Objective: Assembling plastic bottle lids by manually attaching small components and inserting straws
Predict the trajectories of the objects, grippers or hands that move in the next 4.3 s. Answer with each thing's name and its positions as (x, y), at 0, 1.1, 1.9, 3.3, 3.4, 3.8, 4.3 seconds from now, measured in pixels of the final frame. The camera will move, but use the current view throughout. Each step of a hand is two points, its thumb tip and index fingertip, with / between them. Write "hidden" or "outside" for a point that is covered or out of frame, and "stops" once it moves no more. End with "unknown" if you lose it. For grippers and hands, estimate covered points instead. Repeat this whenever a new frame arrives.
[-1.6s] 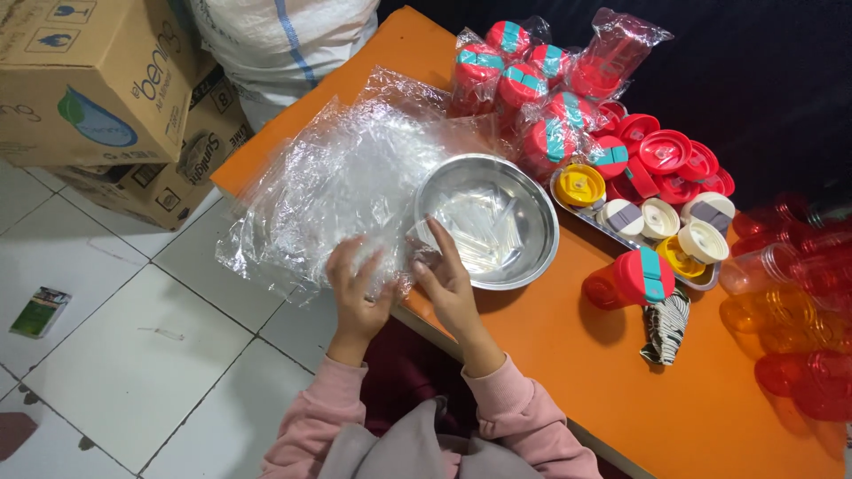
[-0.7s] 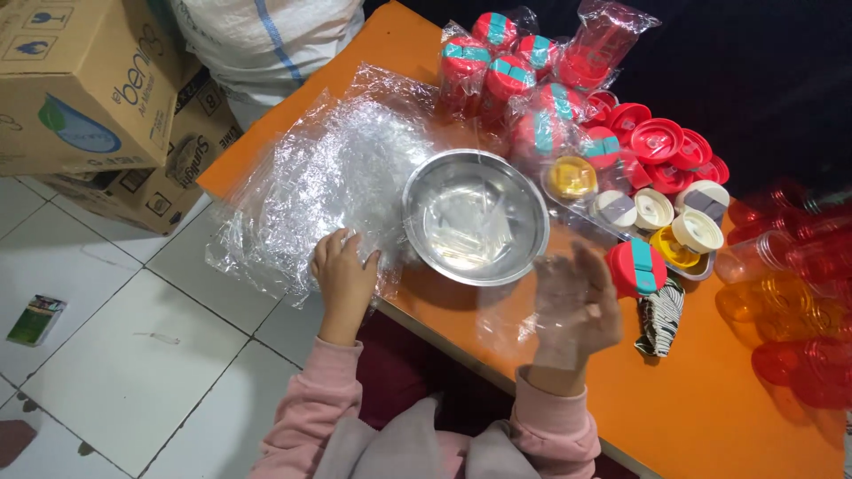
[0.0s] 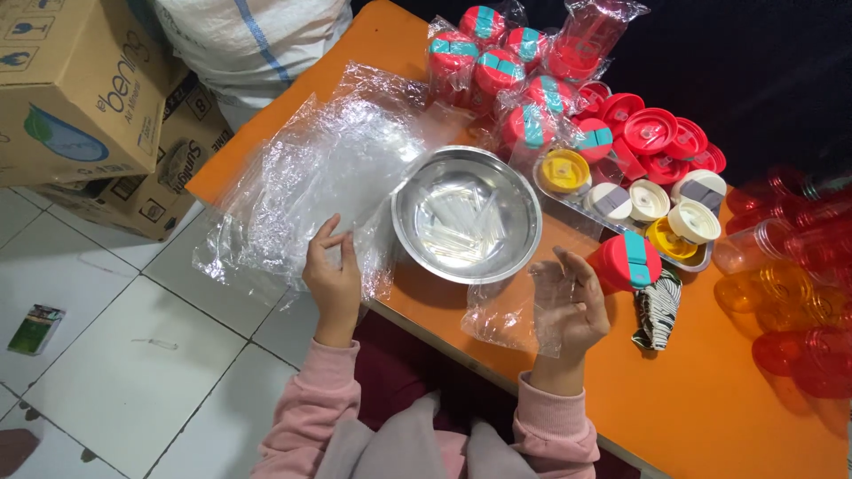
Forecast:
clear plastic bag: (516, 309) (454, 280) (536, 313) (637, 194) (644, 191) (677, 209) (667, 220)
left hand: (349, 236)/(345, 239) (277, 242)/(222, 247) (515, 287)/(471, 232) (597, 210)/(592, 212) (597, 213)/(593, 214) (615, 234)/(610, 235) (615, 239)/(610, 243)
right hand: (593, 287)/(576, 257) (500, 270)/(492, 243) (582, 300)/(576, 275) (642, 286)/(681, 252) (669, 274)/(715, 247) (683, 230)/(725, 190) (688, 230)/(732, 194)

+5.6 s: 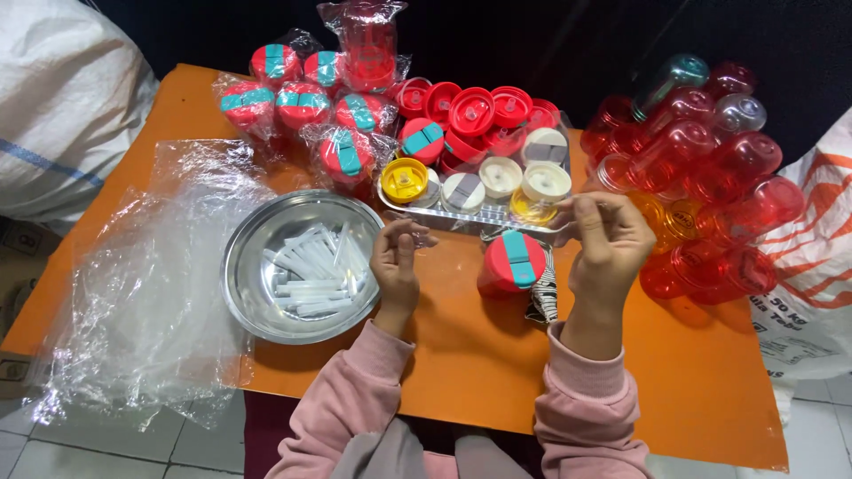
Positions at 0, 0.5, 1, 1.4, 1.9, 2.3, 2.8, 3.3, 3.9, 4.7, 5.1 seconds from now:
red bottle with red and teal lid: (510, 265) (510, 265) (510, 265) (510, 265) (510, 265) (510, 265) (510, 265) (510, 265) (494, 257) (552, 258) (519, 255)
clear plastic bag: (482, 226) (466, 256) (463, 258) (463, 270) (490, 259) (483, 250) (450, 224) (452, 225) (442, 224) (451, 245) (439, 243)
left hand: (402, 235)/(406, 223) (392, 228)/(401, 216) (379, 218)/(400, 221) (378, 216)/(384, 220) (477, 307)/(457, 227) (482, 270)/(469, 225) (441, 232)/(435, 230) (435, 230)/(418, 229) (438, 228)/(421, 228) (459, 252)/(442, 240) (469, 261)/(449, 238)
right hand: (583, 193)/(576, 202) (546, 210)/(544, 212) (539, 219)/(535, 239) (540, 232)/(540, 237) (513, 224)/(527, 193) (497, 221)/(512, 188) (479, 245)/(468, 226) (518, 225)/(507, 219) (473, 270)/(500, 217) (540, 300)/(623, 253) (507, 291)/(583, 247)

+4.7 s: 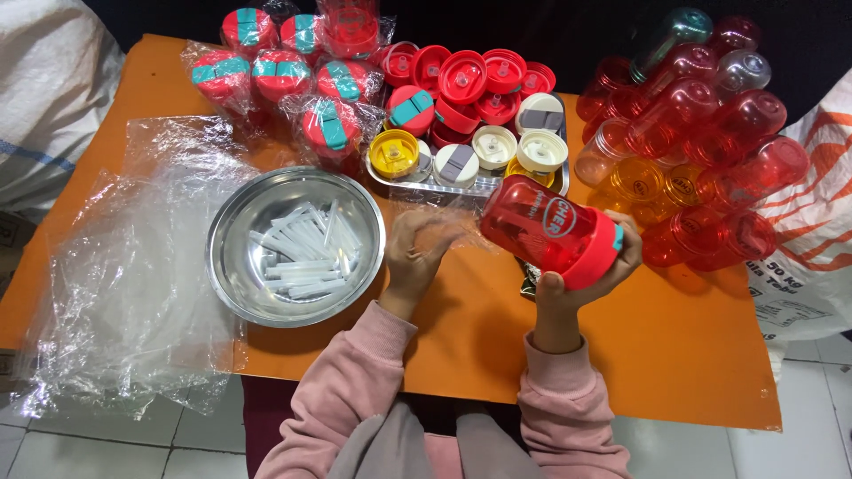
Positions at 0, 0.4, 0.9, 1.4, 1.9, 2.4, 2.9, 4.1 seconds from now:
red bottle with red and teal lid: (551, 233) (518, 232) (498, 236) (495, 244) (526, 229) (469, 227) (455, 216) (453, 213)
clear plastic bag: (446, 224) (434, 222) (452, 221) (466, 225) (488, 208) (448, 216) (437, 203) (438, 201)
left hand: (455, 230)/(437, 218) (466, 240)/(444, 216) (447, 287)/(447, 204) (468, 303)/(474, 227) (438, 249)/(376, 211) (426, 230)/(402, 203) (416, 216)/(409, 194) (426, 217)/(412, 191)
right hand: (541, 277)/(626, 225) (506, 270)/(584, 220) (489, 272)/(555, 215) (473, 271)/(522, 213) (507, 262)/(573, 217) (464, 261)/(515, 201) (454, 263)/(504, 204) (453, 260)/(498, 206)

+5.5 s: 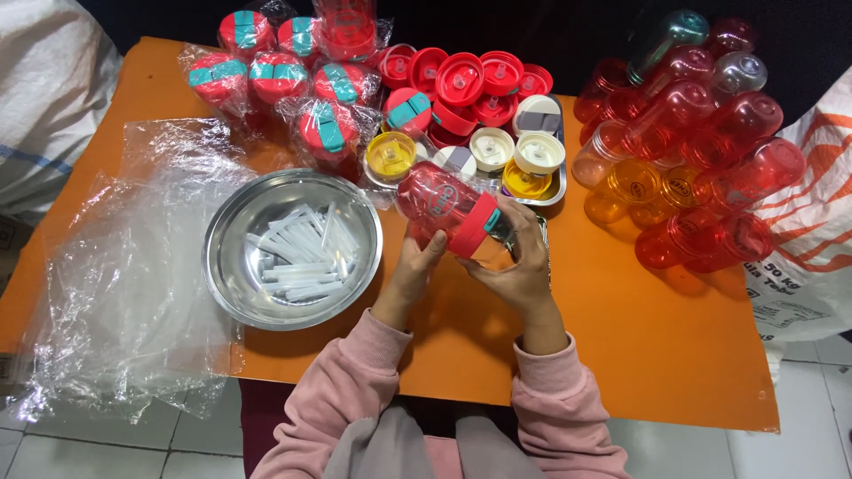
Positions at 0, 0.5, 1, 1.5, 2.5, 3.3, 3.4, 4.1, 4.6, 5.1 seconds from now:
red bottle with red and teal lid: (449, 209) (448, 213) (444, 210) (448, 210) (446, 222) (471, 228) (467, 228) (462, 217) (463, 220) (471, 229)
clear plastic bag: (442, 205) (442, 210) (441, 209) (444, 210) (444, 222) (471, 231) (466, 231) (462, 217) (463, 220) (471, 228)
left hand: (444, 227)/(435, 196) (420, 209)/(436, 196) (437, 220)/(444, 203) (422, 209)/(443, 207) (414, 217)/(457, 223) (462, 229)/(468, 264) (440, 197)/(445, 205) (452, 191)/(436, 199) (444, 203)/(441, 171) (448, 198)/(454, 195)
right hand: (456, 255)/(499, 204) (454, 259)/(494, 203) (452, 260)/(491, 205) (454, 255)/(463, 233) (459, 244)/(464, 245) (500, 223)/(503, 227) (501, 225)/(506, 230) (469, 237)/(513, 190) (497, 214)/(495, 194) (516, 211)/(505, 193)

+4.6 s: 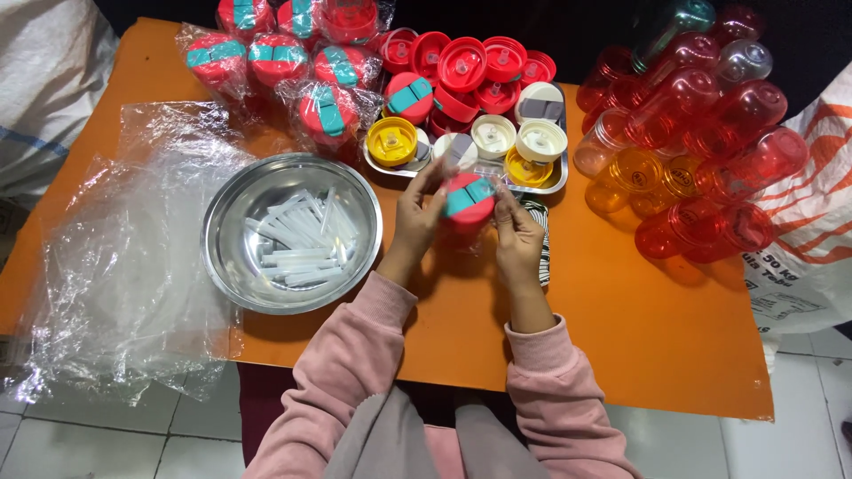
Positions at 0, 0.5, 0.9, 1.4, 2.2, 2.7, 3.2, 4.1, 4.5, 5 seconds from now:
red bottle with red and teal lid: (465, 208) (472, 216) (474, 222) (468, 225) (471, 226) (473, 230) (476, 233) (475, 236) (479, 235) (480, 244)
clear plastic bag: (465, 208) (472, 215) (474, 220) (468, 222) (471, 226) (473, 230) (476, 233) (475, 236) (479, 235) (480, 244)
left hand: (446, 190)/(443, 158) (450, 184)/(456, 181) (453, 191)/(456, 167) (430, 184)/(446, 189) (450, 187)/(451, 196) (450, 187)/(450, 198) (456, 188)/(456, 199) (454, 188)/(446, 200) (455, 203)/(451, 208) (454, 215)/(441, 226)
right hand: (499, 202)/(497, 181) (519, 198)/(507, 180) (503, 206)/(512, 182) (517, 203)/(504, 207) (512, 197)/(493, 209) (526, 202)/(513, 207) (532, 203)/(522, 208) (519, 200)/(536, 196) (515, 208)/(529, 197) (511, 207)/(524, 198)

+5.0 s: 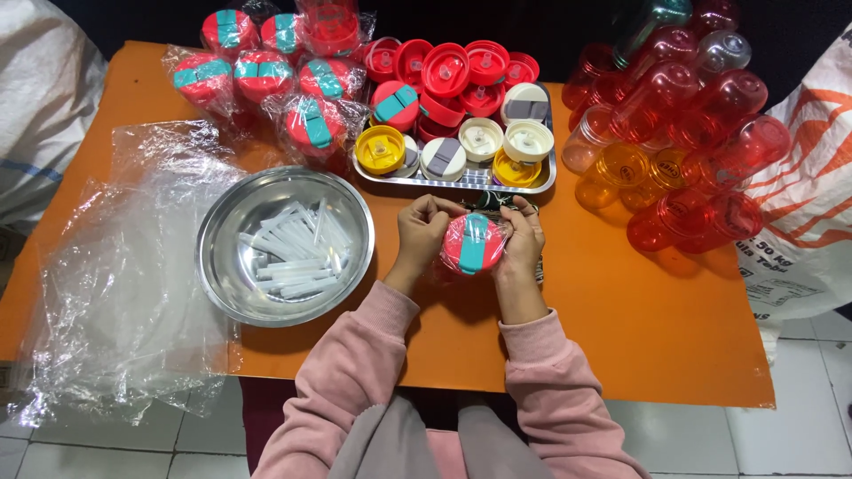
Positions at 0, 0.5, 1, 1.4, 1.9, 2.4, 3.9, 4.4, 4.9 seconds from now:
red bottle with red and teal lid: (471, 246) (471, 247) (463, 231) (449, 232) (442, 250) (274, 183) (250, 125) (241, 126) (230, 132)
clear plastic bag: (471, 246) (470, 248) (463, 233) (449, 234) (442, 250) (270, 181) (250, 125) (241, 126) (230, 132)
left hand: (443, 219)/(431, 230) (465, 231)/(463, 198) (462, 254)/(436, 192) (441, 240)/(424, 195) (450, 270)/(424, 222) (298, 216)/(245, 155) (247, 117)/(232, 108) (231, 113)/(227, 119) (216, 202)/(210, 190)
right hand: (500, 208)/(512, 198) (502, 212)/(512, 206) (498, 207)/(512, 202) (476, 232)/(480, 210) (460, 271)/(479, 223) (315, 211)/(333, 152) (274, 154)/(272, 113) (281, 159)/(258, 116) (324, 213)/(322, 178)

